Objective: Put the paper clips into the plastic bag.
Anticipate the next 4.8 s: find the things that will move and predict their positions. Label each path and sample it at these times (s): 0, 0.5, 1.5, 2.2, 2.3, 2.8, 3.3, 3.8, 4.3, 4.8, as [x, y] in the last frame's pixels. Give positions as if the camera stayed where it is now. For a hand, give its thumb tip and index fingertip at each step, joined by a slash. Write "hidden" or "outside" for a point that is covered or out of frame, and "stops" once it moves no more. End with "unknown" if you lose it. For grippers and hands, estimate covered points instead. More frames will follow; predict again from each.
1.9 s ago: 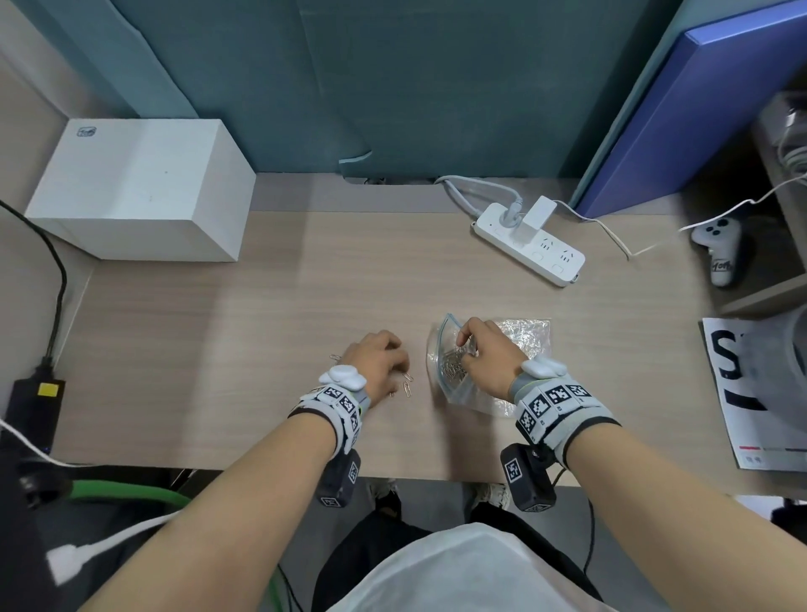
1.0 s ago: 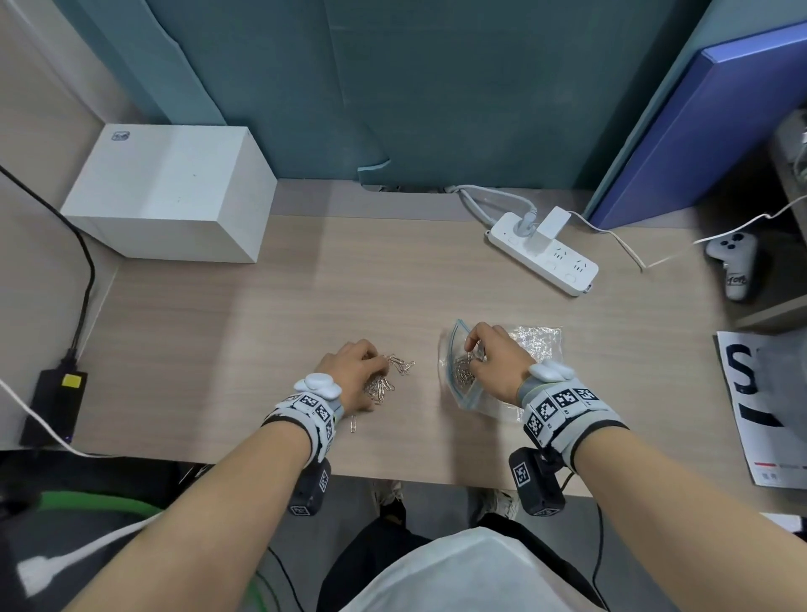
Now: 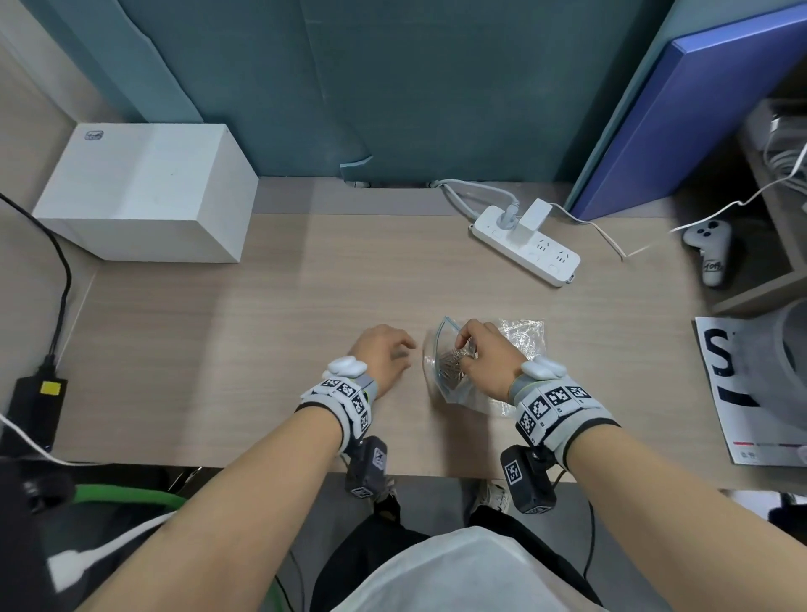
clear zip plastic bag: [483, 363] [482, 362] [484, 361] [479, 359] [479, 359] [477, 358] [473, 359] stops
pile of silver paper clips: [377, 380] [374, 388] [379, 386] [383, 385] [383, 385] [378, 386] [373, 387] [363, 390] [368, 385] [385, 380]
left hand: [408, 362]/[415, 351] [357, 408]/[375, 382] [379, 371]/[393, 357] [368, 376]/[373, 374] [370, 372]/[375, 371] [397, 383]/[401, 363] [368, 392]/[373, 373] [341, 394]/[349, 374] [363, 395]/[361, 373] [369, 387]/[375, 378]
right hand: [468, 361]/[458, 349] [460, 359]/[454, 350] [464, 356]/[458, 346] [455, 354]/[449, 344] [455, 352]/[449, 344] [455, 352]/[448, 343] [448, 356]/[441, 347] [443, 355]/[435, 347] [445, 353]/[437, 344] [447, 353]/[441, 343]

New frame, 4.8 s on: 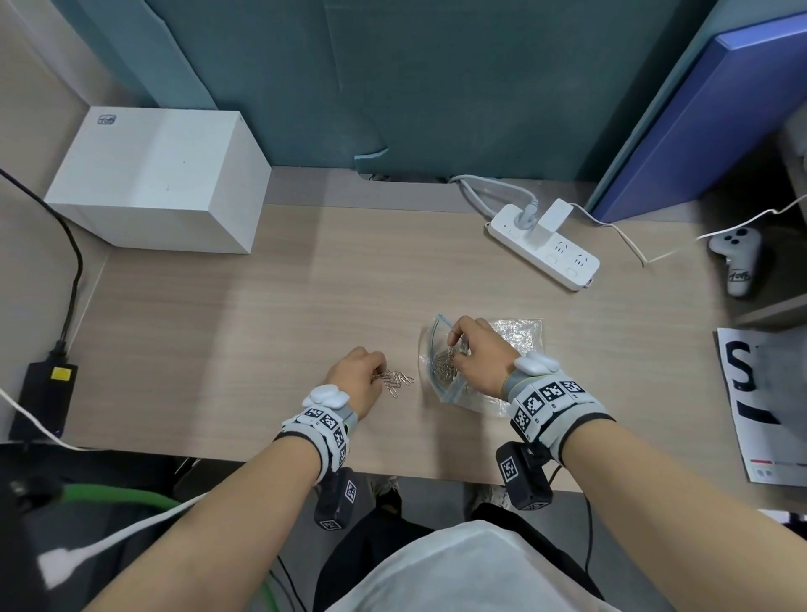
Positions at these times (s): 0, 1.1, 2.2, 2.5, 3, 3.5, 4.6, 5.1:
left hand: [377, 386]/[383, 377] [384, 402]/[394, 382] [402, 368]/[401, 352] [407, 358]/[410, 356] [377, 368]/[382, 366] [381, 388]/[397, 363] [409, 378]/[402, 341] [413, 373]/[408, 357]

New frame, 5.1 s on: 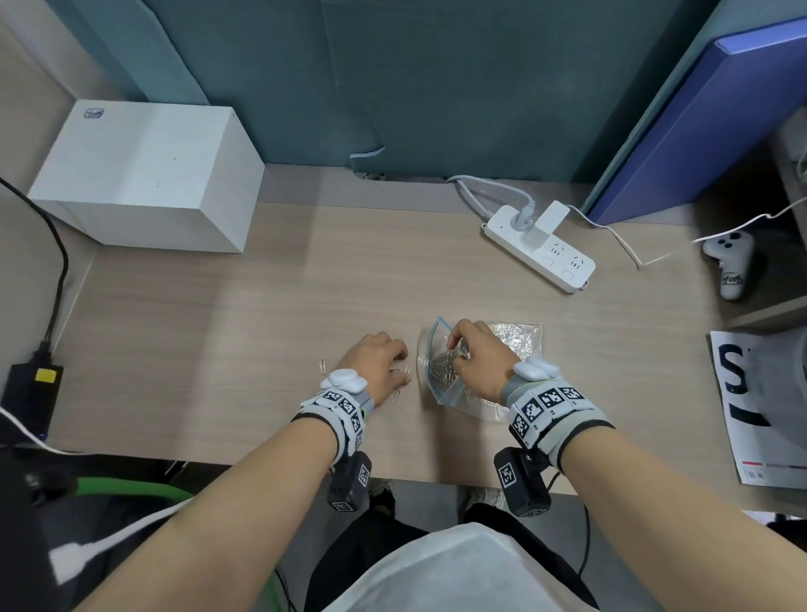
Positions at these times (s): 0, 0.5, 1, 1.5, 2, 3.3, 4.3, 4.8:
pile of silver paper clips: [401, 376] [384, 374] [396, 386] [432, 361] [369, 396] [382, 382] [389, 375] [392, 371]
left hand: [408, 375]/[403, 358] [387, 385]/[391, 366] [393, 379]/[391, 376] [433, 380]/[433, 365] [364, 362]/[381, 361] [370, 383]/[375, 378] [389, 376]/[393, 371] [381, 375]/[391, 365]

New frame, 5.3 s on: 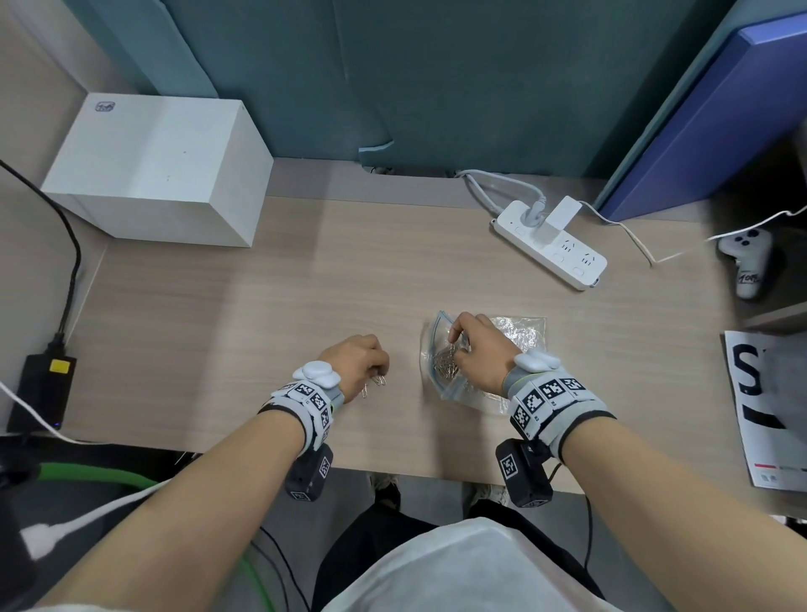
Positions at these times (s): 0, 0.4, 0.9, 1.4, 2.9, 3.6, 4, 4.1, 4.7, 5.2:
pile of silver paper clips: [376, 381] [375, 382] [438, 361] [368, 378] hidden [374, 381] [376, 383] [377, 384] [381, 387] [423, 368]
left hand: [372, 370]/[382, 375] [370, 382]/[371, 381] [430, 366]/[436, 362] [352, 392]/[362, 375] [400, 357]/[412, 352] [364, 386]/[375, 375] [374, 390]/[382, 385] [379, 386]/[382, 384] [372, 380]/[371, 382] [415, 360]/[416, 362]
right hand: [462, 352]/[453, 343] [459, 352]/[451, 343] [454, 355]/[447, 344] [450, 357]/[443, 348] [456, 358]/[446, 346] [447, 359]/[439, 349] stops

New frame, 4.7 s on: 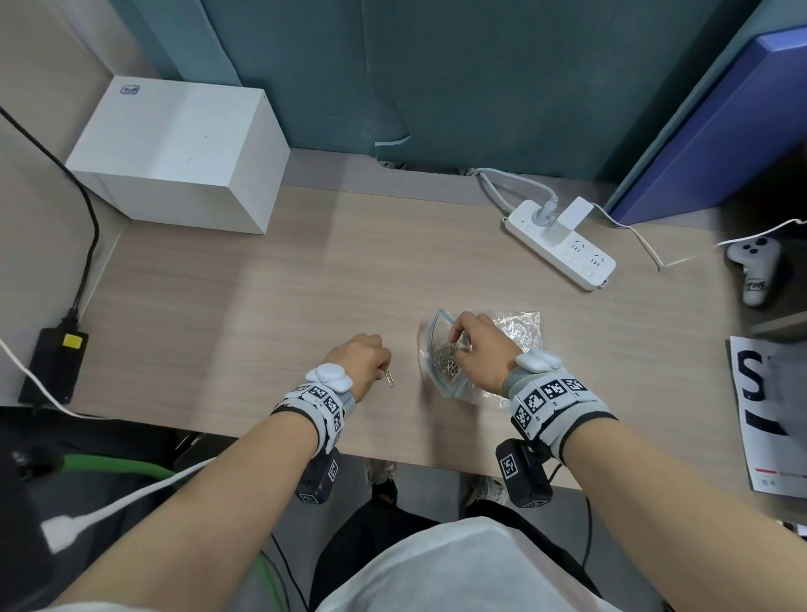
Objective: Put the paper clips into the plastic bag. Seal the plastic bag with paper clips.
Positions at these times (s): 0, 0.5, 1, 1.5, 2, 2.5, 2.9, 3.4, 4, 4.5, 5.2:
clear zip plastic bag: [478, 356] [479, 356] [479, 355] [478, 354] [478, 354] [478, 355] [481, 354] [505, 335] [509, 293] [498, 279] [504, 279]
pile of silver paper clips: [387, 376] [431, 358] [384, 376] [382, 376] [381, 377] hidden hidden hidden hidden hidden hidden
left hand: [379, 370]/[378, 371] [423, 351]/[424, 352] [372, 373]/[384, 362] [382, 368]/[387, 365] [371, 375]/[371, 375] [367, 375]/[376, 366] [443, 348]/[446, 338] [434, 310]/[452, 303] [456, 256]/[475, 257] [456, 250]/[457, 245] [450, 250]/[450, 242]
right hand: [460, 352]/[453, 342] [458, 352]/[450, 342] [460, 351]/[453, 341] [459, 348]/[451, 338] [458, 348]/[452, 338] [459, 348]/[452, 338] [463, 346]/[456, 336] [543, 320]/[508, 328] [545, 284]/[546, 291] [565, 274]/[562, 271] [582, 253]/[592, 244]

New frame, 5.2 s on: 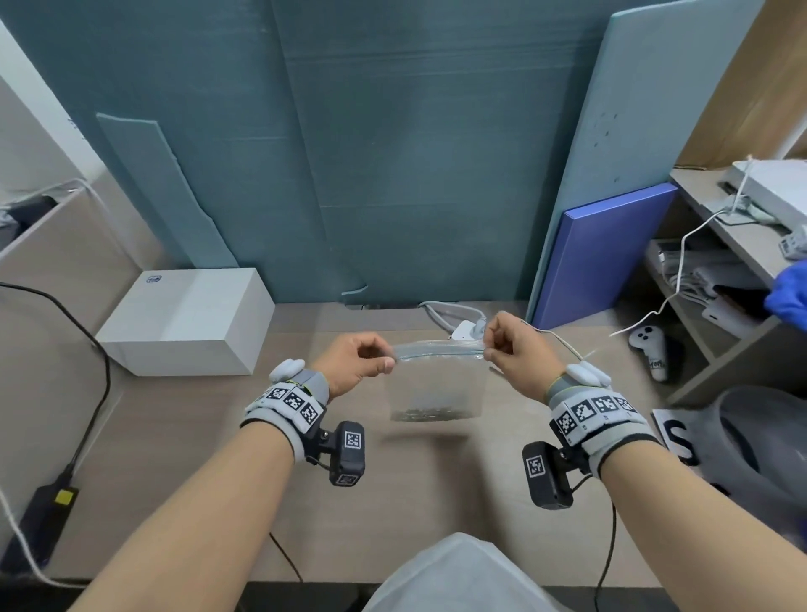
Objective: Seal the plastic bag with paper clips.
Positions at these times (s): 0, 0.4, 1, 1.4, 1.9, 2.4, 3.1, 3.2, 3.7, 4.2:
clear zip plastic bag: [436, 382] [453, 407] [463, 414] [462, 410] [457, 410] [455, 412] [453, 415] [454, 416] [452, 409] [454, 384]
left hand: [393, 366]/[392, 360] [441, 393]/[441, 383] [470, 387]/[462, 387] [470, 384]/[459, 383] [455, 382]/[448, 382] [449, 382]/[442, 381] [435, 379]/[426, 380] [436, 380]/[425, 380] [416, 372]/[398, 378] [418, 411]/[404, 402]
right hand: [490, 356]/[490, 348] [474, 383]/[472, 363] [474, 382]/[481, 365] [474, 384]/[477, 364] [470, 386]/[470, 363] [464, 386]/[464, 364] [448, 385]/[447, 382] [443, 387]/[446, 382] [464, 378]/[473, 380] [482, 404]/[506, 393]

